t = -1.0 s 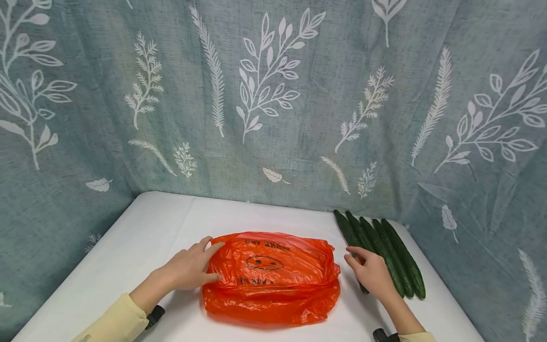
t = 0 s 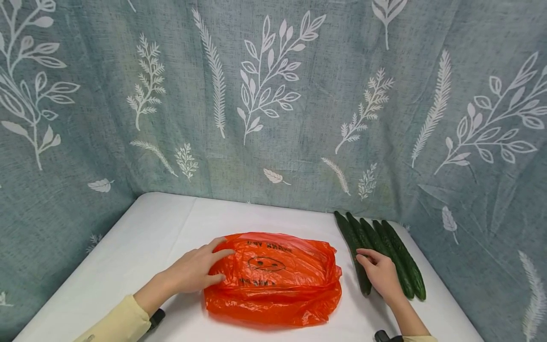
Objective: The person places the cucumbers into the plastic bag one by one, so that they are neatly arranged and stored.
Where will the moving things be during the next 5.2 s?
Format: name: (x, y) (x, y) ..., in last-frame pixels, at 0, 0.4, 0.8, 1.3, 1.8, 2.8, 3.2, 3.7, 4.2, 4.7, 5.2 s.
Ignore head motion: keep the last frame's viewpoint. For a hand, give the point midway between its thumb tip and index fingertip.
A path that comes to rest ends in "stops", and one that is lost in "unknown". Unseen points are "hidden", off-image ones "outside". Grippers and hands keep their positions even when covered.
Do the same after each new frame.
right hand: (360, 249) (364, 249) (367, 250) (367, 252) (364, 254) (360, 255) (359, 257) (359, 258) (359, 258) (358, 262) (361, 256)

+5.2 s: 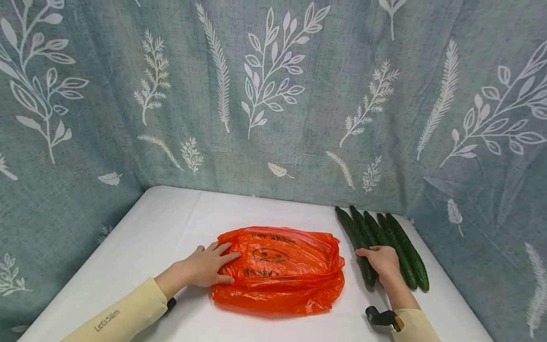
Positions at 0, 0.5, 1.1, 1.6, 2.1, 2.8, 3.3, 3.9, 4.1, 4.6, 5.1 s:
dark green cucumber: (359, 243) (361, 241) (360, 236) (354, 234) (334, 230) (308, 234) (295, 240) (287, 239) (286, 238) (282, 238) (281, 241)
right hand: (365, 249) (367, 245) (367, 239) (360, 234) (348, 235) (327, 237) (315, 240) (306, 239) (304, 239) stops

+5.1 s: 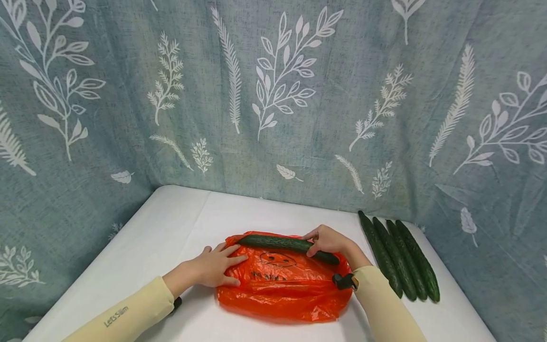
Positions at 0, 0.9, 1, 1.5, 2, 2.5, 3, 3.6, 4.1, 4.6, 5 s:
right hand: (308, 244) (311, 245) (311, 245) (310, 240) (312, 236) (315, 233) (315, 232) (323, 230) (345, 230) (362, 230) (375, 233)

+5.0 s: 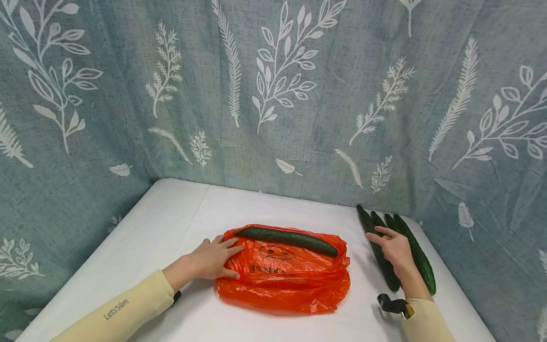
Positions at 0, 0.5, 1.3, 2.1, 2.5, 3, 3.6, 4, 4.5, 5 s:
dark green cucumber: (377, 249) (377, 249) (377, 249) (369, 246) (371, 247) (371, 247) (368, 248) (368, 246) (368, 242) (364, 238)
right hand: (374, 228) (381, 236) (382, 242) (374, 245) (374, 248) (374, 248) (372, 248) (372, 246) (372, 242) (369, 239)

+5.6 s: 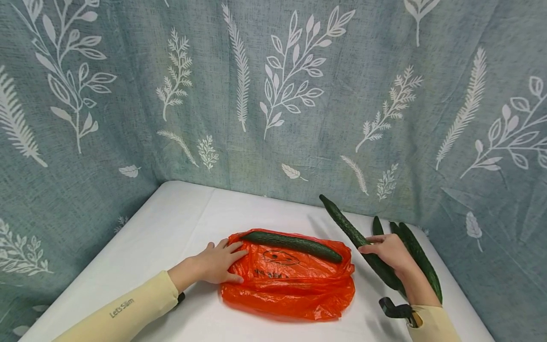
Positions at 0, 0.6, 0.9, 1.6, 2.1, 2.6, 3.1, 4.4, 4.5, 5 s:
dark green cucumber: (360, 242) (344, 240) (337, 240) (311, 246) (298, 252) (294, 252) (289, 252) stops
right hand: (363, 242) (351, 242) (345, 242) (325, 247) (313, 254) (310, 254) (307, 254) (307, 254) (310, 256) (319, 255)

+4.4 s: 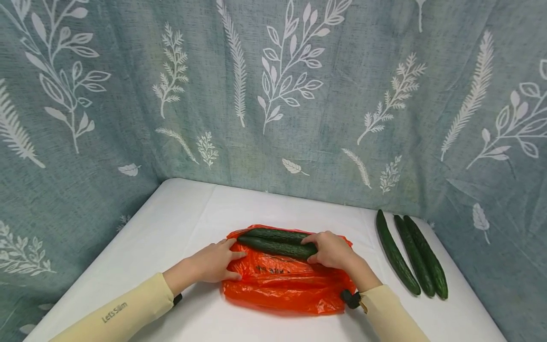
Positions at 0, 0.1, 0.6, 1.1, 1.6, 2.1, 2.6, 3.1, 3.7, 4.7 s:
right hand: (309, 250) (312, 251) (321, 251) (321, 250) (324, 255) (327, 272) (330, 271) (351, 248) (373, 237) (396, 241)

